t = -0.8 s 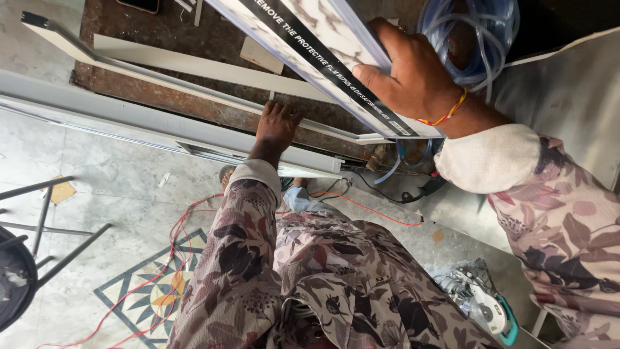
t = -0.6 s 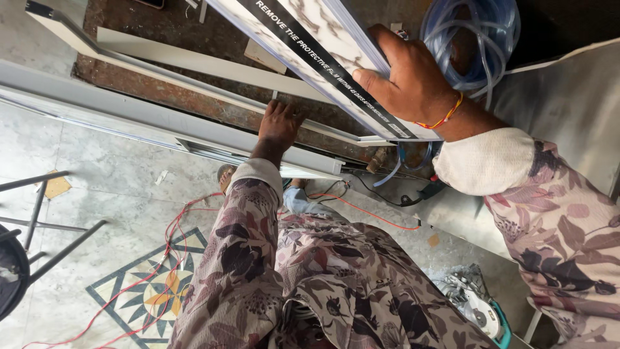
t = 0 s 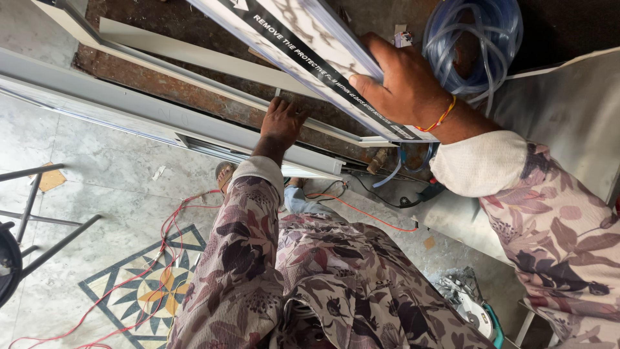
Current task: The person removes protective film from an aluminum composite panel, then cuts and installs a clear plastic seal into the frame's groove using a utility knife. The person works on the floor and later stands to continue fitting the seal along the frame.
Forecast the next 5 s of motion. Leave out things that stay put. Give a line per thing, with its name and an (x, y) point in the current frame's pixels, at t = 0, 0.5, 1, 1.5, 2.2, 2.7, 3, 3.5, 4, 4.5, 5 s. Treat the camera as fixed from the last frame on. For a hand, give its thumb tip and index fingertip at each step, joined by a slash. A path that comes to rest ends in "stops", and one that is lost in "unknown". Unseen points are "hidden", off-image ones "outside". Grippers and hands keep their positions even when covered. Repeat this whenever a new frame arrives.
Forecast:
marble-patterned composite panel with protective film: (310, 60) (266, 50) (266, 44) (243, 52) (242, 48) (240, 49) (239, 47) (240, 47) (238, 48) (234, 50) (227, 66)
left hand: (300, 120)/(308, 111) (301, 119)/(310, 112) (305, 114)/(313, 103) (306, 115)/(317, 103) (306, 117)/(317, 103) (306, 117)/(316, 104) (305, 117)/(318, 104) (305, 118)/(316, 104) (304, 120)/(317, 104) (308, 114)/(319, 100) (303, 127)/(309, 103)
right hand: (352, 80)/(358, 56) (328, 83)/(331, 61) (324, 69)/(323, 46) (314, 77)/(310, 54) (317, 75)/(313, 51) (316, 74)/(312, 51) (316, 74)/(312, 52) (316, 76)/(311, 52) (316, 77)/(310, 53) (308, 80)/(302, 56) (304, 88)/(294, 64)

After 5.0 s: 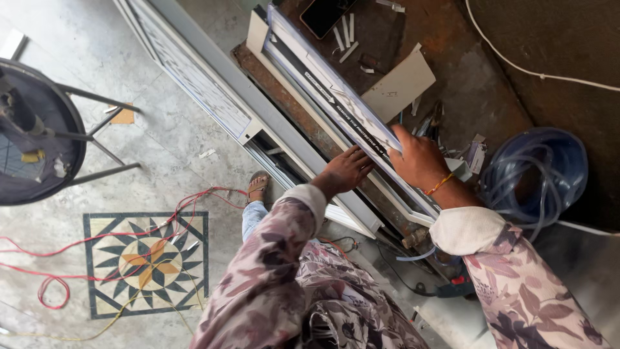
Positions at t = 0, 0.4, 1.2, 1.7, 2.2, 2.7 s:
marble-patterned composite panel with protective film: (341, 109) (339, 111) (359, 136) (355, 137) (350, 138) (350, 141)
left hand: (365, 179)/(379, 163) (324, 89)/(354, 60) (267, 45)/(261, 26) (264, 45)/(259, 23) (263, 46)/(259, 29) (264, 49)/(258, 31)
right hand: (392, 151)/(393, 131) (385, 153)/(387, 133) (447, 245)/(456, 230) (430, 230)/(437, 228) stops

